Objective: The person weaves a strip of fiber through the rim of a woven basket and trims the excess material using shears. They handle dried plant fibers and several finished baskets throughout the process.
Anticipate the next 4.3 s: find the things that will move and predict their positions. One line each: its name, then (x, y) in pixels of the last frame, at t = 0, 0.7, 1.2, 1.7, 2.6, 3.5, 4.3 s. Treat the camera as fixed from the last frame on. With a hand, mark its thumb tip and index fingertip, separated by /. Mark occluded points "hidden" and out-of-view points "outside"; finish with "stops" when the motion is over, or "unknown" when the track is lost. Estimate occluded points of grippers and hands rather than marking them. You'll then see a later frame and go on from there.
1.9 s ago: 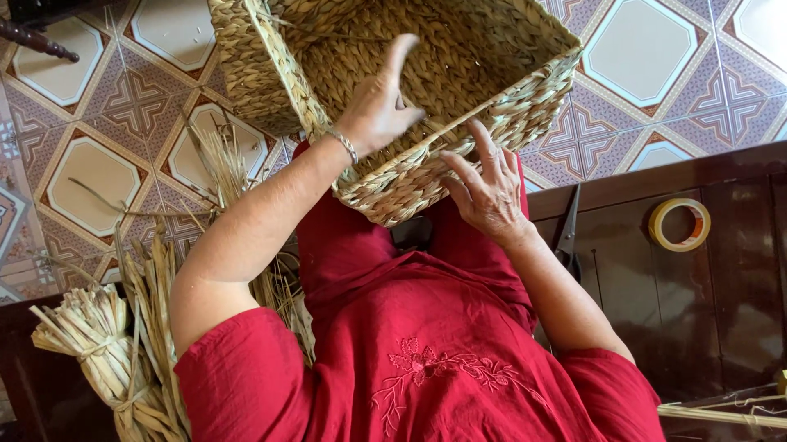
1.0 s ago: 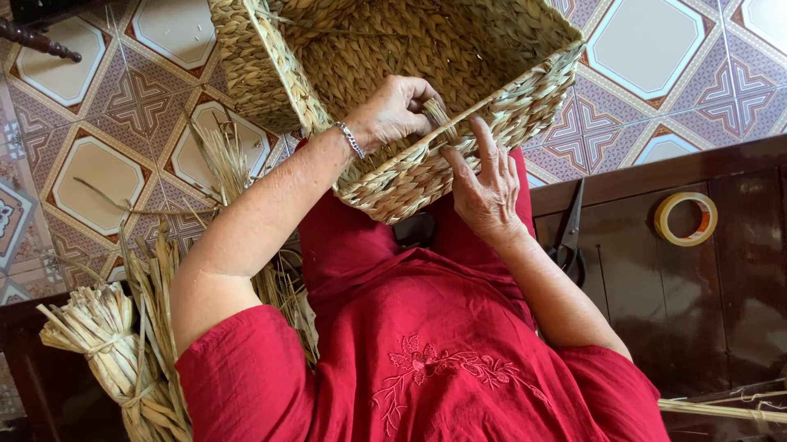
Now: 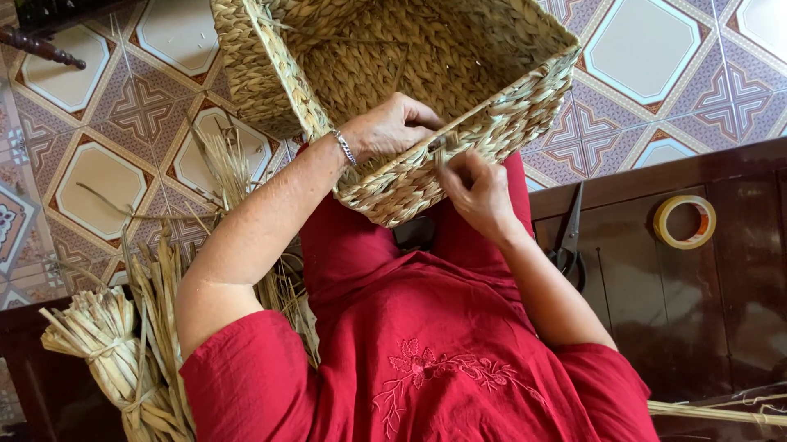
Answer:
rectangular woven basket: (409, 92) (410, 95) (411, 92) (409, 94) (397, 74) (391, 63) (409, 94)
short fiber strand: (443, 153) (441, 183) (441, 150) (440, 149) (418, 124) (413, 129) (429, 133)
left hand: (438, 141)/(449, 132) (428, 160)/(439, 148) (401, 146)/(439, 118) (435, 122)/(449, 103) (414, 127)/(425, 116) (414, 144)/(421, 138) (429, 144)/(430, 135)
right hand: (445, 170)/(451, 175) (445, 218)/(446, 211) (462, 170)/(445, 139) (452, 166)/(446, 136) (451, 170)/(438, 151) (632, 101)/(618, 97) (556, 158)/(549, 137)

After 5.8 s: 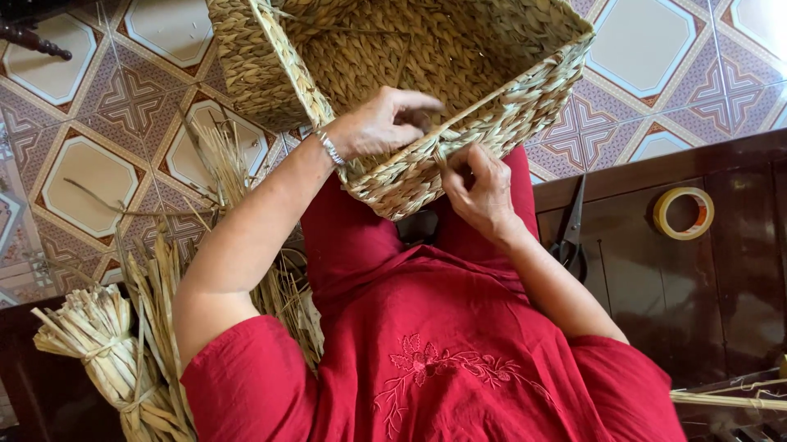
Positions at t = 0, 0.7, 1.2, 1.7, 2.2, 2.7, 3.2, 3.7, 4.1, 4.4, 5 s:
rectangular woven basket: (418, 83) (405, 86) (414, 80) (380, 72) (413, 80) (412, 80) (414, 85) stops
short fiber strand: (440, 152) (447, 158) (444, 124) (412, 128) (424, 128) (437, 127) (440, 134) (442, 136) (444, 140) (444, 142) (443, 149)
left hand: (422, 135)/(441, 113) (417, 144)/(440, 121) (429, 122)/(446, 101) (411, 131)/(416, 122) (415, 141)/(426, 135) (423, 115)/(440, 112) (432, 134)/(442, 122) (437, 137)/(444, 125) (432, 142)/(438, 135) (425, 137)/(433, 137) (439, 149)/(416, 157)
right hand: (448, 166)/(455, 167) (454, 180)/(454, 180) (451, 160)/(449, 131) (699, 71)/(705, 42) (718, 100)/(717, 74) (461, 174)/(445, 141) (459, 174)/(443, 148) (461, 172)/(445, 149) (454, 170)/(450, 149) (440, 158)/(454, 148) (444, 157)/(446, 164)

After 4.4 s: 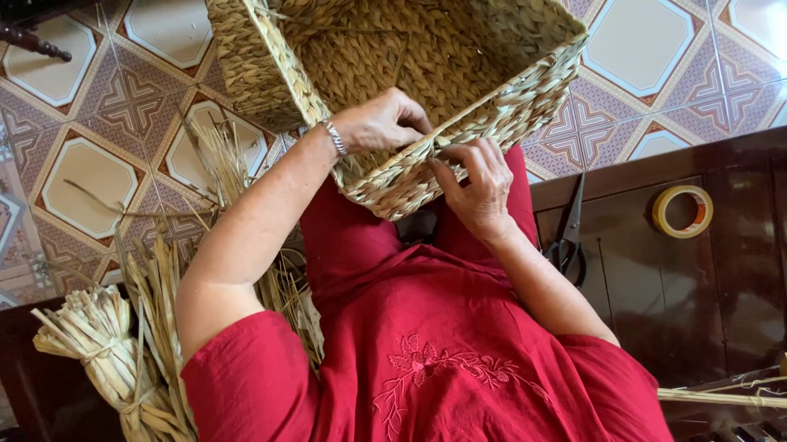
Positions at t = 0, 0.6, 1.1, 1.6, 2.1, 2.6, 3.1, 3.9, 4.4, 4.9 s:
rectangular woven basket: (412, 86) (414, 87) (416, 80) (404, 71) (267, 95) (172, 152) (120, 183) hidden hidden (141, 204)
rectangular woven basket: hidden hidden hidden hidden hidden hidden hidden (598, 47) (592, 51) (585, 27)
short fiber strand: (440, 144) (439, 151) (430, 164) (412, 167) hidden hidden hidden hidden hidden hidden
left hand: (421, 138)/(429, 138) (434, 151)/(412, 158) (433, 152)/(415, 148) (423, 144)/(402, 145) (170, 95)/(180, 100) unknown
right hand: (436, 159)/(449, 150) (439, 159)/(442, 166) (432, 175)/(439, 186) (469, 164)/(477, 162) (667, 12)/(669, 3) outside outside (575, 14)/outside (532, 125)/(553, 104) (619, 33)/(626, 44)

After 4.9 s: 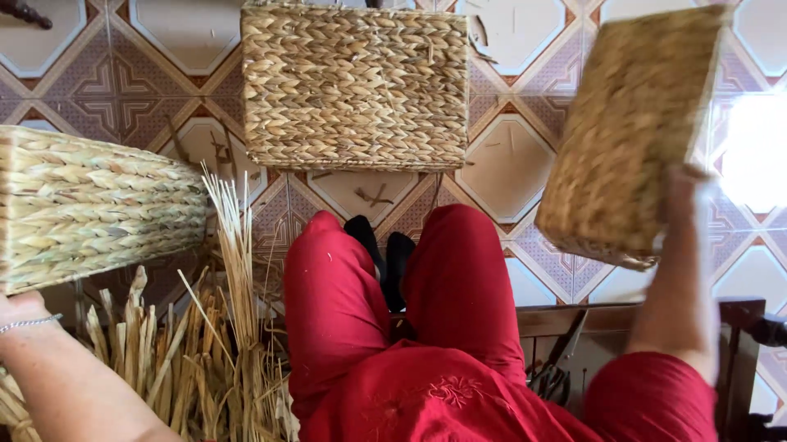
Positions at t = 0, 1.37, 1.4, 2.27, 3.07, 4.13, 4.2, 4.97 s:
rectangular woven basket: (96, 206) outside stops
rectangular woven basket: (633, 135) (389, 224) (387, 244) (387, 244) (431, 254) (437, 243) (434, 238) (441, 209)
left hand: outside (327, 271)/(280, 224) (326, 269)/(277, 224) (352, 312)/(361, 295) (405, 347)/(366, 321) (436, 337)/(410, 332) (434, 326)/(409, 326) (360, 262)/(355, 260)

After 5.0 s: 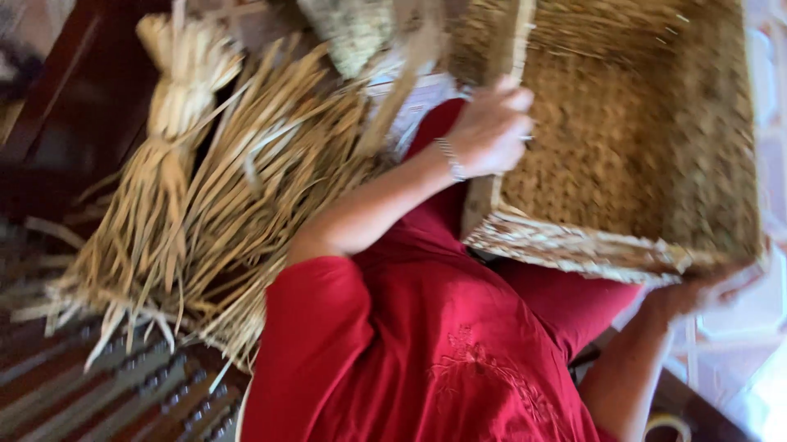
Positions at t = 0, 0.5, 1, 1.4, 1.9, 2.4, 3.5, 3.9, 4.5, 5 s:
rectangular woven basket: (609, 141) (573, 164) (559, 172) (546, 180) (569, 175) (630, 170) (761, 209) stops
dried fiber strip: hidden hidden hidden hidden (284, 97) (441, 76) (659, 280) (663, 267) (666, 265) (729, 242)
left hand: (517, 139)/(517, 132) (452, 147)/(450, 128) (289, 156)/(285, 149) (242, 138)/(237, 119) (280, 109)/(286, 102) (404, 106)/(409, 95) (652, 270)/(669, 267) (650, 235)/(648, 232) (643, 235)/(653, 230) (659, 213)/(668, 209)
right hand: (727, 254)/(761, 246) (731, 284)/(730, 272) unknown

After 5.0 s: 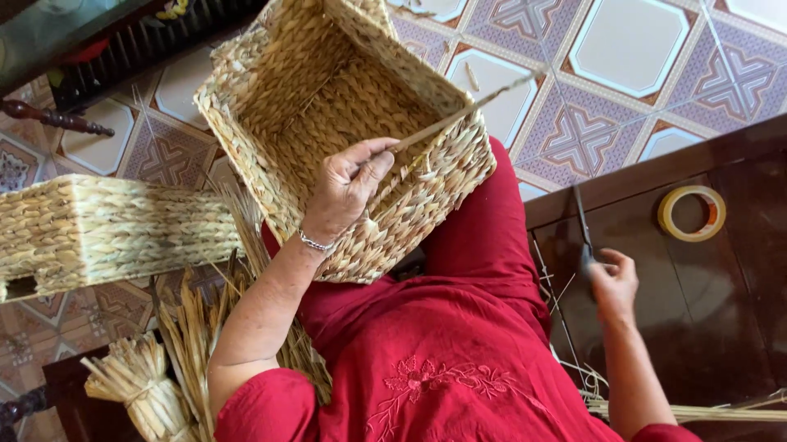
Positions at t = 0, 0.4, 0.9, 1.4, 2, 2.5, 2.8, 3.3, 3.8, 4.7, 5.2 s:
black shears: (585, 246) (548, 219) (535, 222) (545, 197) (585, 233) (577, 242) stops
dried fiber strip: (453, 119) (457, 116) (450, 118) (435, 144) (455, 141) (481, 183) (437, 174) (471, 177) (491, 196) (526, 198) (531, 211)
left hand: (389, 159)/(398, 146) (391, 162)/(400, 148) (387, 163)/(397, 149) (392, 170)/(402, 158) (411, 170)/(410, 161) (445, 209)/(439, 188) (445, 192)/(437, 153) (430, 160)/(426, 156) (436, 169)/(439, 158) (429, 167)/(438, 157) (432, 171)/(440, 164)
right hand: (584, 263)/(599, 249) (561, 270)/(534, 198) (542, 263)/(524, 195) (545, 220)/(538, 195) (578, 255)/(598, 237) (538, 164)/(515, 155) (571, 168)/(563, 149) (476, 180)/(479, 171) (460, 181)/(446, 166) (458, 181)/(448, 170) (462, 189)/(444, 174)

